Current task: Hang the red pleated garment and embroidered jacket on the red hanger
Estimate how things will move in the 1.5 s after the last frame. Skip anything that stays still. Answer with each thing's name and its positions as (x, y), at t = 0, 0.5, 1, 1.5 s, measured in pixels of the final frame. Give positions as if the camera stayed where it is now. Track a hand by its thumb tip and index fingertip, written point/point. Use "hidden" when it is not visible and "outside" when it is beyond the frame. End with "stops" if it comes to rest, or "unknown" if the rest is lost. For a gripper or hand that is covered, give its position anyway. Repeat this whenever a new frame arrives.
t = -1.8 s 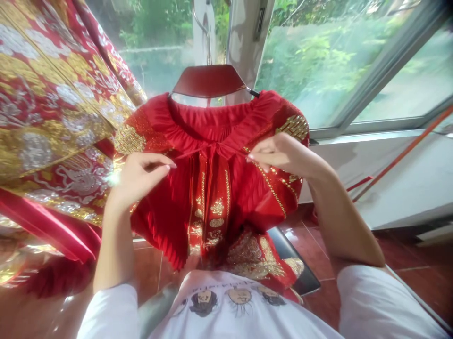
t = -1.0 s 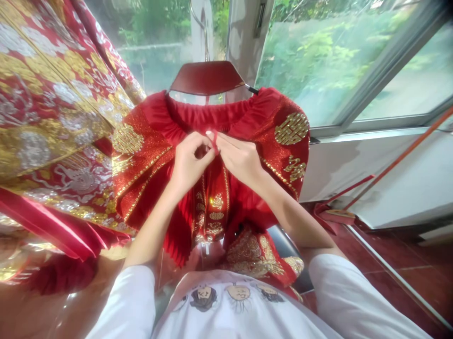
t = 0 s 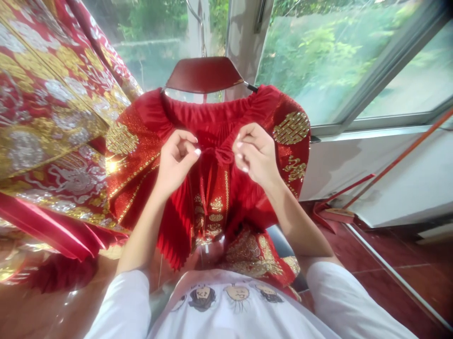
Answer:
left hand: (203, 151)/(196, 146) (205, 148)/(200, 147) (204, 143)/(201, 142) (195, 144)/(190, 143)
right hand: (237, 142)/(240, 142) (221, 153)/(212, 154) (217, 164)/(216, 155) (231, 150)/(228, 146)

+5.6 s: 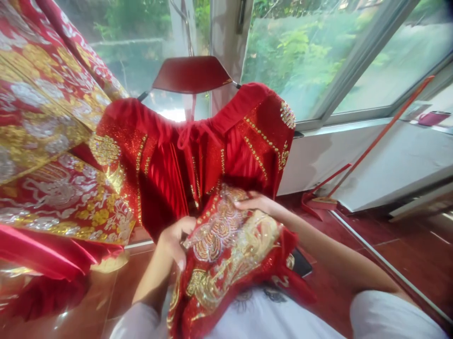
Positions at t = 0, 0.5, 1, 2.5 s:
red jacket with gold embroidery: (230, 254) (137, 265) hidden (240, 189)
right hand: (232, 204)/(229, 206) (211, 223)/(199, 205) (172, 260)/(203, 182) (256, 108)/(227, 94)

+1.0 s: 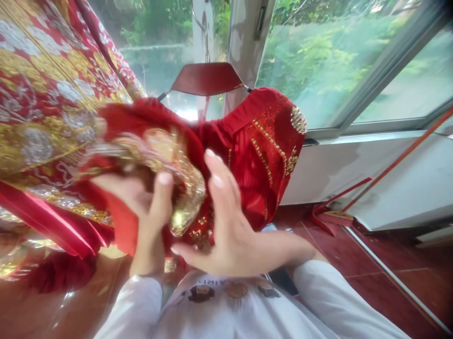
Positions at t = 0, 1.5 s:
right hand: (176, 238)/(208, 165) (264, 110)/(238, 97)

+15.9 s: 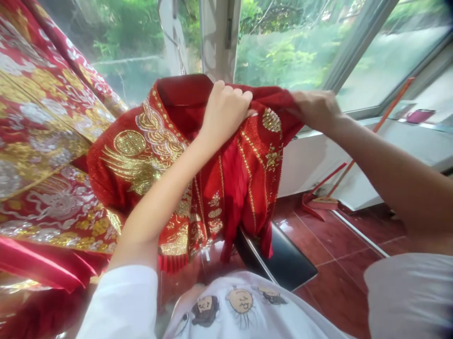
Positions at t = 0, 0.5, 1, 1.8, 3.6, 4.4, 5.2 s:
red jacket with gold embroidery: (156, 160) (159, 168) (168, 163) (176, 156) (190, 165) (195, 157) (204, 160)
right hand: (292, 95)/(300, 87) (301, 153)/(298, 127) (264, 177)/(263, 161) (236, 176)/(235, 175) (241, 79)/(239, 88) (231, 190)/(235, 176) (215, 221)/(212, 223)

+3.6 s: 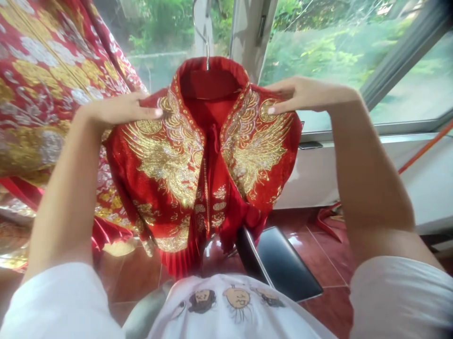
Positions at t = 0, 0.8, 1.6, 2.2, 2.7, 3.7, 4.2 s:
red pleated garment: (214, 193) (214, 193) (214, 193) (214, 193) (225, 174) (220, 182) (220, 192)
red jacket with gold embroidery: (202, 155) (208, 149) (216, 153) (210, 149) (201, 154) (185, 162) (190, 164)
right hand: (262, 75)/(259, 84) (238, 186)/(244, 172) (218, 209)/(215, 211) (279, 209)/(279, 209) unknown

